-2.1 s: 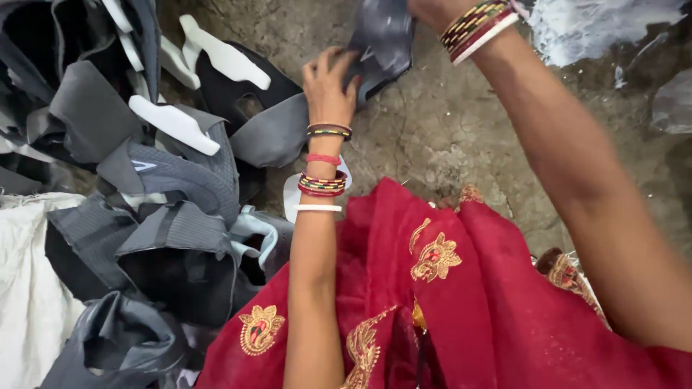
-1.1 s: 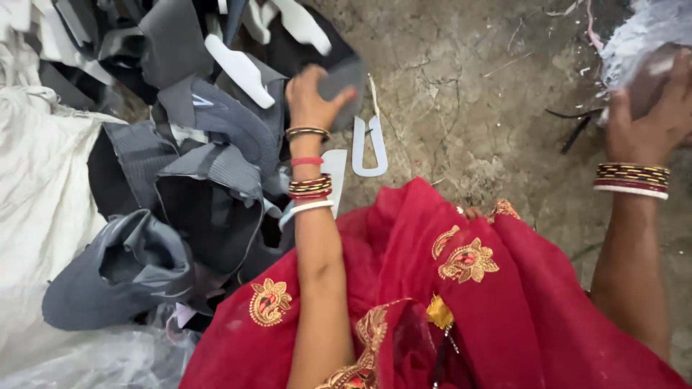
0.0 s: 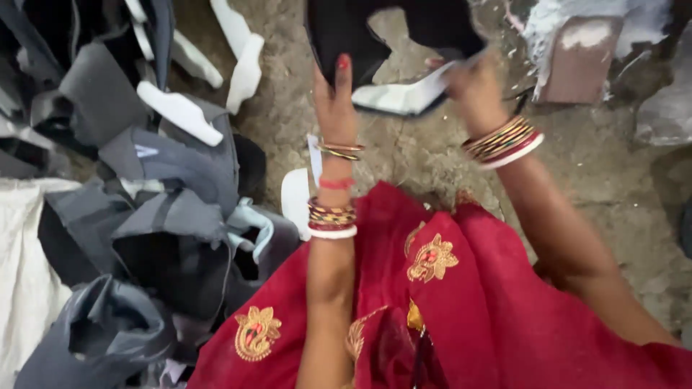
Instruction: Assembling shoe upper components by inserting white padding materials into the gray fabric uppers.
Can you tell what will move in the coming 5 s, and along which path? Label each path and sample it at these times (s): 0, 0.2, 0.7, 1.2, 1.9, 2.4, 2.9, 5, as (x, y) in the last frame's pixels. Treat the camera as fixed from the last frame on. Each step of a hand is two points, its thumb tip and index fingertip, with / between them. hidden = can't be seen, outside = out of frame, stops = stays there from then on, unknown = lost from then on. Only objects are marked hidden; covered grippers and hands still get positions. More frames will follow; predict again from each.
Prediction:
gray fabric shoe upper: (389, 43) (424, 43) (383, 2) (399, 17) (377, 28) (372, 48) (326, 76) outside
brown applicator block with white face: (580, 59) (580, 59) (590, 39) (476, 72) (381, 49) (368, 74) (339, 81) (468, 2)
left hand: (354, 65)/(334, 39) (387, 65)/(379, 40) outside/(356, 2) outside (356, 55)/(332, 38) (338, 69)/(325, 57) (309, 96)/(306, 84) outside
right hand: (443, 69)/(443, 33) (403, 110)/(411, 51) (562, 53)/(596, 6) (492, 71)/(480, 33) (387, 88)/(373, 54) (376, 80)/(355, 52) (326, 97)/(311, 75) (460, 29)/(438, 7)

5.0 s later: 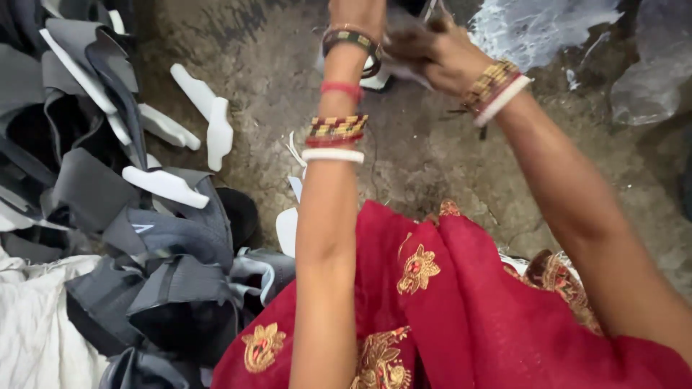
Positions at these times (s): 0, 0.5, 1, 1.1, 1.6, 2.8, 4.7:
gray fabric shoe upper: (389, 32) (330, 92) (328, 107) (321, 105) (315, 107) (335, 94) (326, 104)
brown applicator block with white face: (411, 49) (369, 57) (331, 64) (330, 72) (316, 87) (396, 70) hidden
left hand: outside/(366, 1) (318, 118)/(308, 101) (302, 127)/(302, 92) (313, 136)/(312, 97) (346, 135)/(338, 111) (327, 118)/(324, 104) (312, 126)/(291, 108)

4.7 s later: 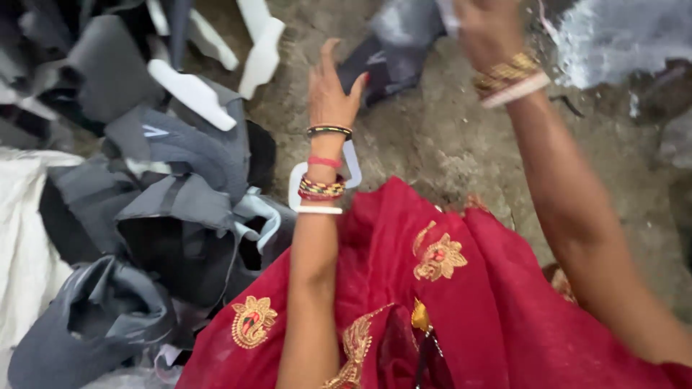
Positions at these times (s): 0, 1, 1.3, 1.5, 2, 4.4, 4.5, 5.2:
gray fabric shoe upper: hidden outside outside outside (328, 2) outside outside (435, 21)
brown applicator block with white face: hidden (539, 50) (591, 35) (622, 15) (622, 15) hidden hidden (589, 29)
left hand: (365, 74)/(349, 46) outside outside (378, 26)/outside (381, 50)/(376, 30) outside outside outside

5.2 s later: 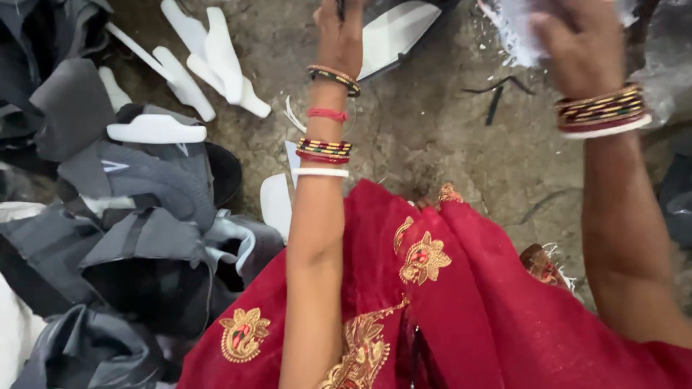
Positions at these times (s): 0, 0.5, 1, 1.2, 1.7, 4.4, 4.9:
gray fabric shoe upper: (389, 27) (383, 23) (375, 26) (317, 32) (307, 49) (341, 34) (341, 48)
brown applicator block with white face: (541, 27) (415, 25) (392, 40) (372, 35) (333, 51) hidden outside
left hand: outside (363, 21)/(353, 3) (343, 49)/(329, 27) (302, 56)/(292, 45) (301, 58)/(290, 43) (319, 85)/(311, 63) (356, 87)/(344, 46)
right hand: (531, 28)/outside (393, 53)/(376, 15) (396, 47)/(387, 26) (374, 50)/(355, 26) (340, 74)/(317, 46) unknown

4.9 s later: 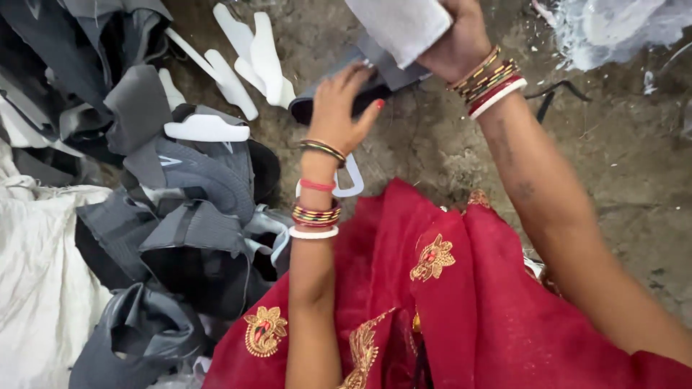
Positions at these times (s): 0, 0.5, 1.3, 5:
gray fabric shoe upper: (362, 76) (347, 79) (384, 75) hidden
brown applicator block with white face: (398, 24) (378, 36) (455, 36) (509, 46)
left hand: (375, 111)/(366, 73) (391, 116)/(382, 83) (382, 114)/(377, 86) (591, 55)/(593, 13)
right hand: outside (387, 52)/(367, 25) (450, 37)/(451, 24) (518, 66)/(526, 21)

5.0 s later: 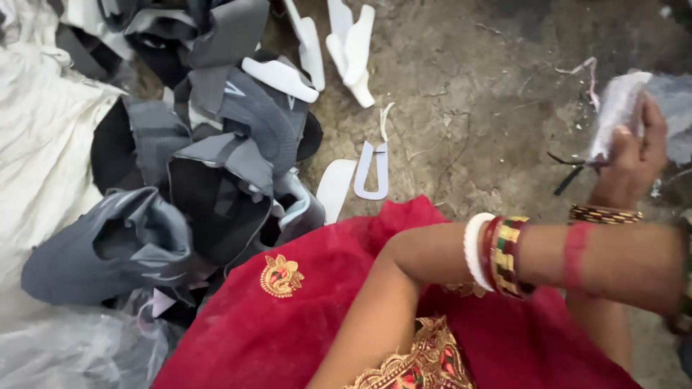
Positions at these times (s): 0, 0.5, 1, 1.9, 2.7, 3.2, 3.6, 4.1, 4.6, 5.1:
gray fabric shoe upper: hidden outside (479, 49) (431, 33) (524, 52) (575, 68) (472, 57) (456, 57) (493, 55) (562, 43)
brown applicator block with white face: (619, 117) (667, 150) outside outside (543, 63) (529, 64) (517, 65) (493, 72) (512, 81) hidden
left hand: outside outside outside (422, 36)/(415, 26) (514, 54)/(506, 28) (528, 80)/(559, 34) (453, 68)/(447, 56) (448, 65)/(445, 48) (473, 65)/(457, 54) (526, 64)/(560, 19)
right hand: (621, 137)/(644, 101) (668, 171)/outside outside outside (520, 77)/(524, 52) (529, 80)/(528, 62) (509, 80)/(504, 43) (481, 109)/(475, 74) (496, 107)/(492, 76) (495, 102)/(493, 76)

